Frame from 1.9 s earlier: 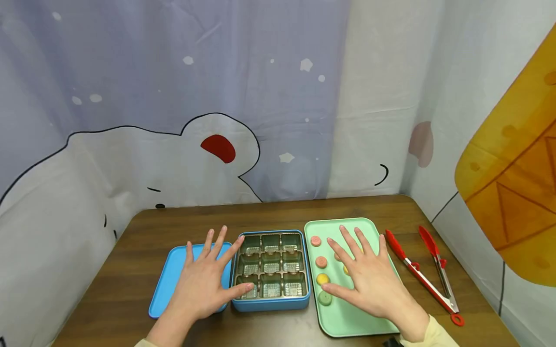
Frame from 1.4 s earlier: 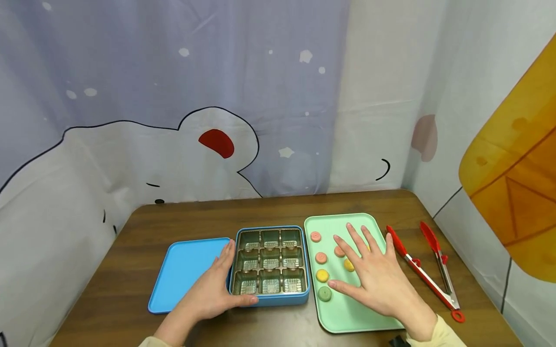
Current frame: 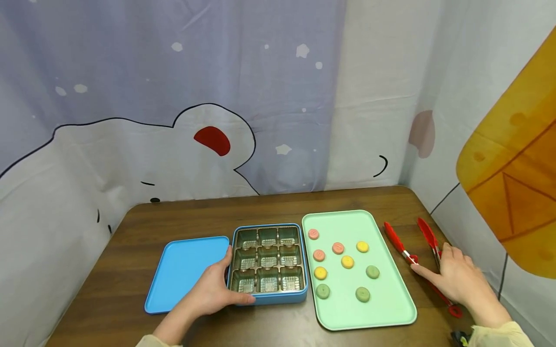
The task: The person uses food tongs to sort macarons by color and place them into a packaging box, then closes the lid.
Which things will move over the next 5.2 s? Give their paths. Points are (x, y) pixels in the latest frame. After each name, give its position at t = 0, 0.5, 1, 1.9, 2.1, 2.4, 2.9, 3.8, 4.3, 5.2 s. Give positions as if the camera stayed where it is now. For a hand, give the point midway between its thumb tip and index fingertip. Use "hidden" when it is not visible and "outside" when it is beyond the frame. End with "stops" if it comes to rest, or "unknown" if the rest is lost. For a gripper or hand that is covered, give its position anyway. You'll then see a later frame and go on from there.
red and steel food tongs: (424, 260) (428, 263) (428, 256) (408, 252) (391, 253) (365, 250) (342, 250) stops
right hand: (424, 255) (423, 273) (430, 263) (400, 252) (383, 251) (359, 250) (347, 255) stops

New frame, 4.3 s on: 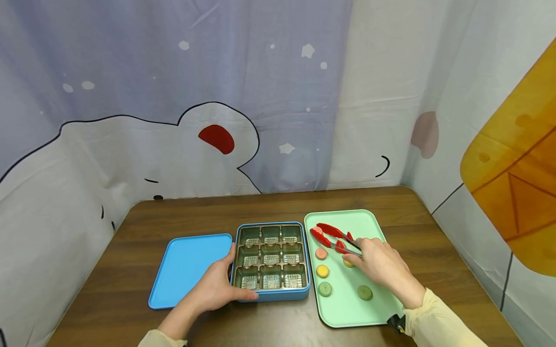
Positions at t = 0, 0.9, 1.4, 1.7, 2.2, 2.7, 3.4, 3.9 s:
red and steel food tongs: (350, 247) (351, 246) (352, 244) (352, 239) (337, 231) (306, 232) (281, 239) (282, 239)
pink macaron: (317, 230) (321, 228) (322, 226) (319, 220) (304, 214) (274, 219) (251, 231) (249, 243)
right hand: (346, 255) (349, 254) (350, 252) (346, 248) (335, 243) (307, 244) (284, 250) (283, 247)

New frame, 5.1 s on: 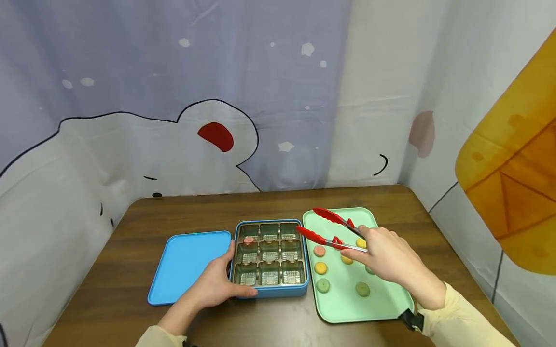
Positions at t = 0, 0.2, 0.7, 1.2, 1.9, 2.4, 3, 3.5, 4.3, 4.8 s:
red and steel food tongs: (348, 238) (363, 243) (376, 257) (375, 258) (375, 261) (376, 260) (375, 250) (355, 241) (297, 245) (286, 255)
pink macaron: hidden (338, 242) (338, 242) (338, 242) (339, 242) (340, 242) (338, 231) (316, 222) (261, 231) (249, 245)
right hand: (345, 248) (357, 253) (372, 264) (371, 266) (370, 269) (370, 268) (370, 258) (354, 252) (300, 255) (288, 265)

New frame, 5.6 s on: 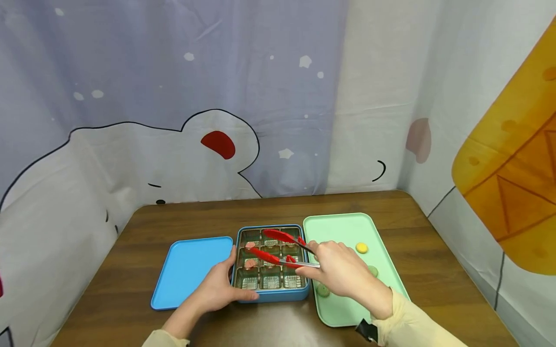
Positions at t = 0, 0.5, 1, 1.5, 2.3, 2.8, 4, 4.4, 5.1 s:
red and steel food tongs: (299, 256) (339, 247) (370, 254) (362, 267) (357, 270) (357, 270) (356, 254) (347, 253) (311, 262)
pink macaron: (320, 254) (320, 254) (320, 254) (320, 254) (320, 254) (321, 254) (316, 236) (306, 235) (270, 249)
right hand: (301, 264) (337, 257) (364, 261) (360, 277) (357, 279) (355, 280) (355, 263) (347, 263) (315, 272)

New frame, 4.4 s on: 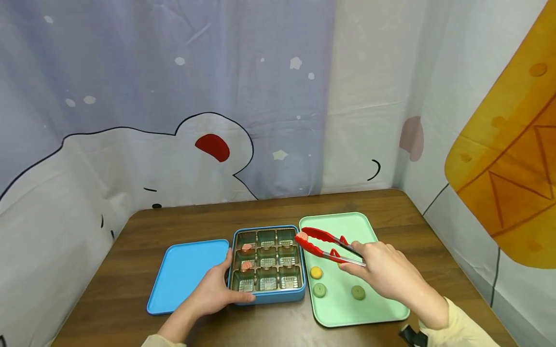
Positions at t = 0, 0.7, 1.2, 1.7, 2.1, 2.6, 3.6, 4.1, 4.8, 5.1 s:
red and steel food tongs: (342, 253) (307, 262) (290, 277) (291, 280) (328, 262) (383, 257) (394, 263) (393, 262) (363, 244) (339, 241)
pink macaron: (301, 236) (267, 250) (249, 267) (243, 285) stops
yellow macaron: (357, 246) (357, 246) (357, 246) (357, 246) (357, 246) (357, 246) (359, 245) (358, 242) (327, 225) (303, 224)
right hand: (342, 263) (311, 273) (294, 287) (296, 289) (328, 270) (374, 261) (388, 271) (388, 272) (359, 254) (338, 252)

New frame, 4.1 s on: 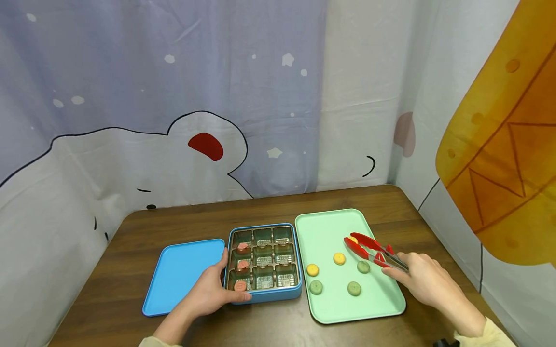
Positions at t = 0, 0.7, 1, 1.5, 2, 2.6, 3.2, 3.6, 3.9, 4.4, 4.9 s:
red and steel food tongs: (388, 258) (358, 241) (335, 239) (303, 240) (293, 244) (295, 243) (326, 241) (358, 249) (366, 258) (374, 270) (377, 274)
yellow macaron: (354, 239) (322, 223) (299, 223) (271, 228) (262, 234) (262, 242) stops
right hand: (383, 268) (355, 251) (334, 250) (306, 250) (296, 254) (297, 252) (325, 248) (354, 259) (362, 267) (369, 277) (373, 283)

